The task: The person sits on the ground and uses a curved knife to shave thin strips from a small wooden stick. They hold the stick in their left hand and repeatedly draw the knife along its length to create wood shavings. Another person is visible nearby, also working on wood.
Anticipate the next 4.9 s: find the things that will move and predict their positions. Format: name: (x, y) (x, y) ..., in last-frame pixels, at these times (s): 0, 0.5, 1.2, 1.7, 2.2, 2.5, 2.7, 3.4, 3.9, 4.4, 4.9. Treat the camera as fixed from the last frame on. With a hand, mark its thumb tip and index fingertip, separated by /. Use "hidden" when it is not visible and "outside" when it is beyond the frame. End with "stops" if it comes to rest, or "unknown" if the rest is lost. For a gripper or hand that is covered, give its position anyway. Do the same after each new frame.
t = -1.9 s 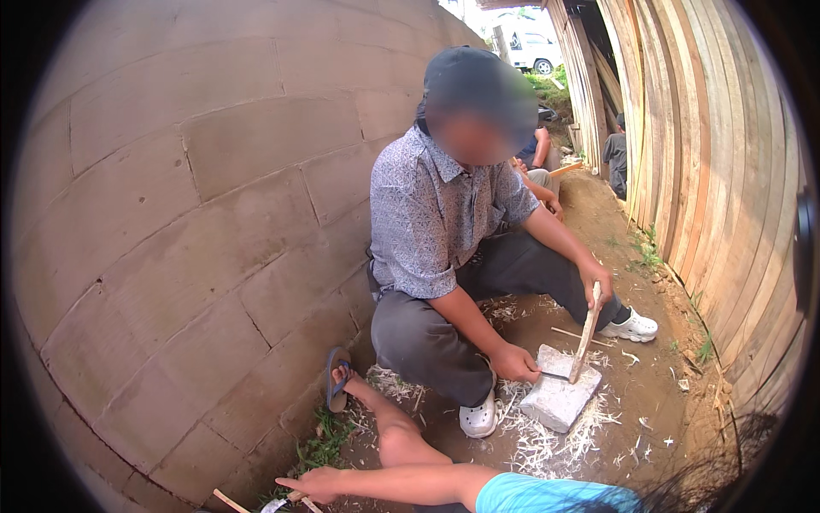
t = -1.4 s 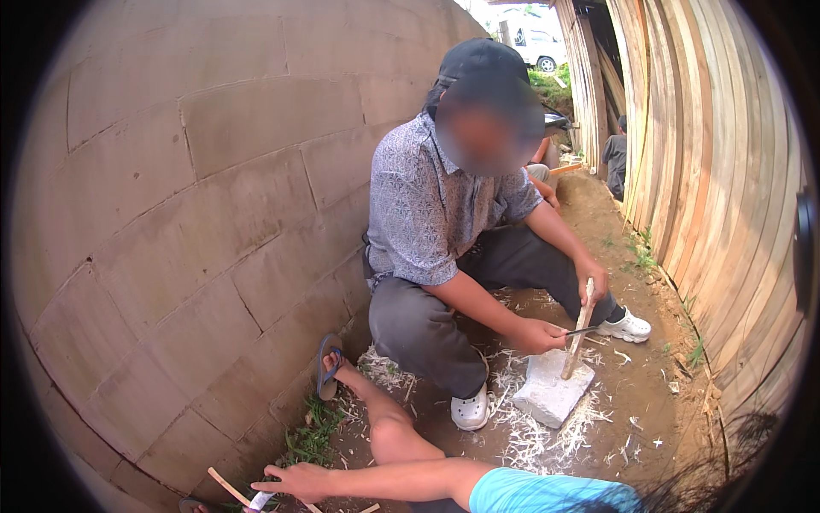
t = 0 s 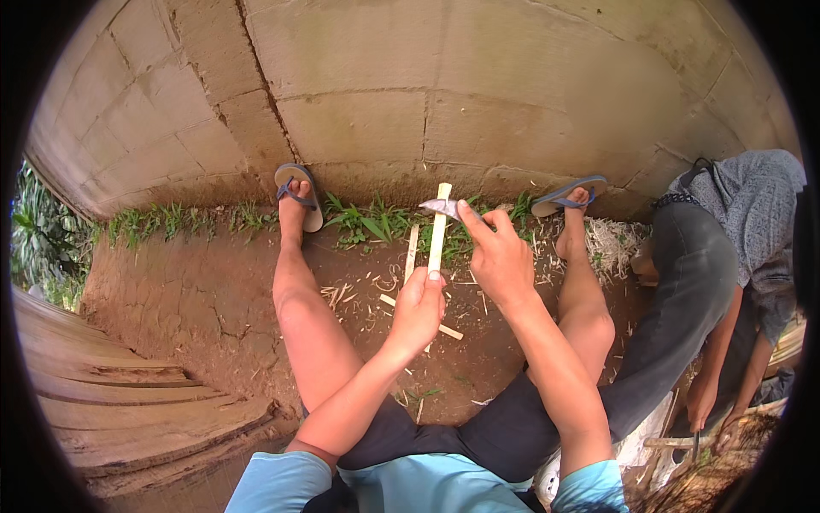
curved knife with wooden handle: (448, 208) (444, 219) (450, 212) (459, 234) (475, 245) (488, 253) (472, 222) (430, 198) (455, 210) (469, 222) (470, 224)
thin pale wooden stick: (436, 251) (431, 264) (431, 257) (439, 268) (516, 323) (426, 288) (405, 262) (386, 236) (421, 254) (447, 264) (447, 259)
left hand: (435, 270)/(443, 281) (429, 276)/(436, 292) (427, 272)/(433, 290) (434, 285)/(440, 300) (507, 347)/(512, 359) (424, 291)/(435, 303) (397, 266)/(413, 275) (378, 224)/(396, 233) (417, 256)/(432, 275) (442, 284)/(448, 302) (442, 270)/(446, 288)
right hand: (479, 245)/(458, 212) (473, 250)/(451, 220) (464, 237)/(463, 212) (468, 244)/(474, 230) (572, 217)/(573, 224) (499, 264)/(506, 259) (481, 231)/(491, 216) (443, 216)/(448, 190) (486, 240)/(472, 210) (501, 247)/(482, 224) (492, 254)/(479, 226)

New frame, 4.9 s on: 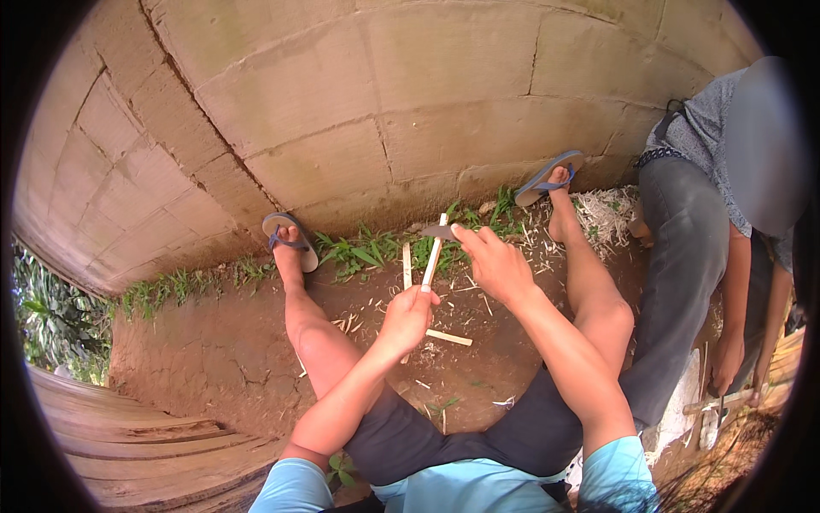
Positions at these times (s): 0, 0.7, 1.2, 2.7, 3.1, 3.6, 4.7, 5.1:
curved knife with wooden handle: (445, 232) (448, 247) (439, 264) (416, 285) (418, 276) (415, 293) (432, 262) (457, 236)
thin pale wooden stick: (429, 272) (433, 284) (420, 270) (414, 274) (410, 264) (420, 270) (425, 277) (436, 285)
left hand: (425, 284)/(435, 299) (429, 301)/(436, 318) (418, 283)/(427, 299) (415, 295)/(422, 310) (413, 297)/(417, 301) (417, 298)/(425, 305) (420, 293)/(435, 294) (431, 303)/(447, 304)
right hand: (473, 256)/(453, 232) (476, 260)/(458, 238) (454, 276)/(464, 273) (438, 296)/(433, 286) (436, 285)/(434, 273) (433, 302)/(432, 283) (449, 272)/(448, 258) (472, 248)/(475, 234)

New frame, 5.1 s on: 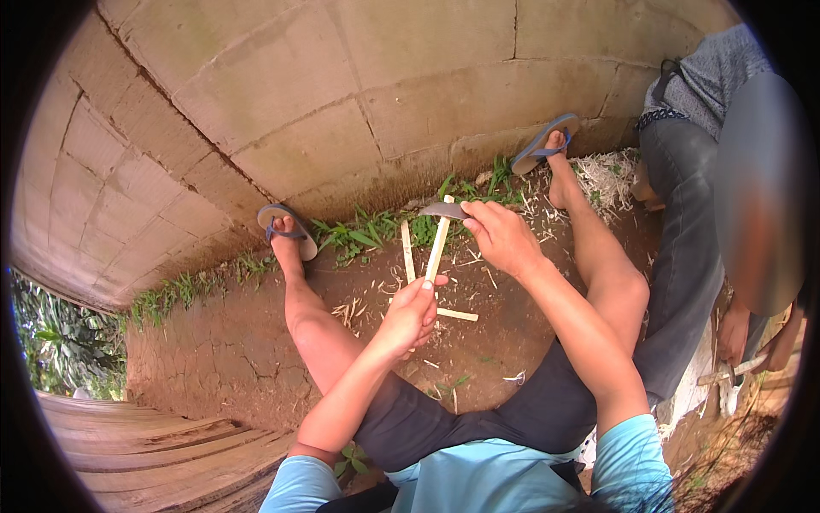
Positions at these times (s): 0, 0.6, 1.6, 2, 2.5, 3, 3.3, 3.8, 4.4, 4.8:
curved knife with wooden handle: (451, 210) (441, 227) (505, 221) (492, 258) (469, 316) (468, 319) (460, 313) (456, 318) (451, 318) (457, 312)
thin pale wooden stick: (433, 263) (435, 266) (428, 259) (431, 271) (428, 281) (429, 288) (429, 290) (430, 295) (421, 299) (422, 300)
left hand: (429, 283)/(446, 282) (429, 284)/(445, 285) (430, 272)/(427, 290) (412, 248)/(416, 261) (422, 262)/(418, 259) (421, 273)/(415, 275) (424, 279)/(417, 278) (427, 288)/(425, 284) (411, 295)/(410, 291) (415, 300)/(414, 291)
right hand: (468, 222)/(469, 207) (458, 243)/(455, 227) (483, 217)/(487, 227) (475, 248)/(477, 254) (463, 294)/(462, 296) (454, 334)/(456, 327) (457, 337)/(463, 322) (458, 331)/(466, 323) (458, 335)/(468, 331) (456, 331)/(465, 330)

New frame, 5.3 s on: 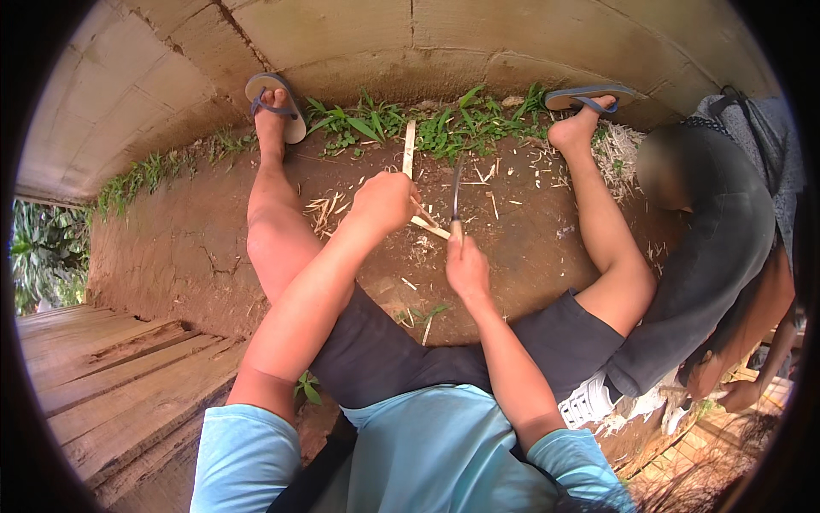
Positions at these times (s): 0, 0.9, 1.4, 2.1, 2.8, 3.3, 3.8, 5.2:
curved knife with wooden handle: (456, 212) (450, 229) (473, 205) (446, 239) (483, 222) (446, 252) (446, 239) (470, 198)
thin pale wooden stick: (416, 206) (421, 212) (420, 213) (421, 219) (426, 219) (425, 222) (424, 224) (417, 219)
left hand: (413, 208)/(415, 200) (413, 215)/(412, 204) (413, 217)/(410, 209) (415, 223)/(402, 216) (416, 227)/(401, 220) (417, 226)/(401, 220) (417, 227)/(400, 221) (404, 233)/(396, 224)
right hand: (456, 239)/(462, 245) (457, 264)/(470, 263) (465, 253)/(470, 250) (452, 269)/(463, 268) (458, 258)/(470, 252) (451, 275)/(467, 275) (451, 270)/(463, 268) (458, 256)/(473, 251)

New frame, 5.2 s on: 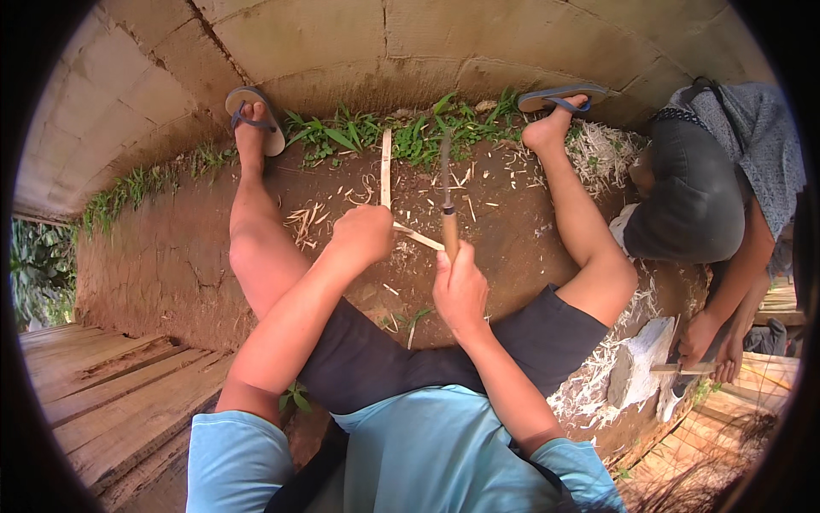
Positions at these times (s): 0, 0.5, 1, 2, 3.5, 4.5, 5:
curved knife with wooden handle: (447, 203) (474, 218) (469, 226) hidden hidden hidden hidden
left hand: (384, 239)/(376, 232) (391, 237)/(376, 232) (392, 236)/(376, 230) (376, 201)/(356, 204) (381, 204)/(363, 192) (365, 222)/(356, 218) (375, 216)/(363, 208)
right hand: (438, 260)/(453, 255) (437, 262)/(451, 255) (437, 275)/(447, 274) (409, 275)/(412, 270) (413, 274)/(417, 265) stops

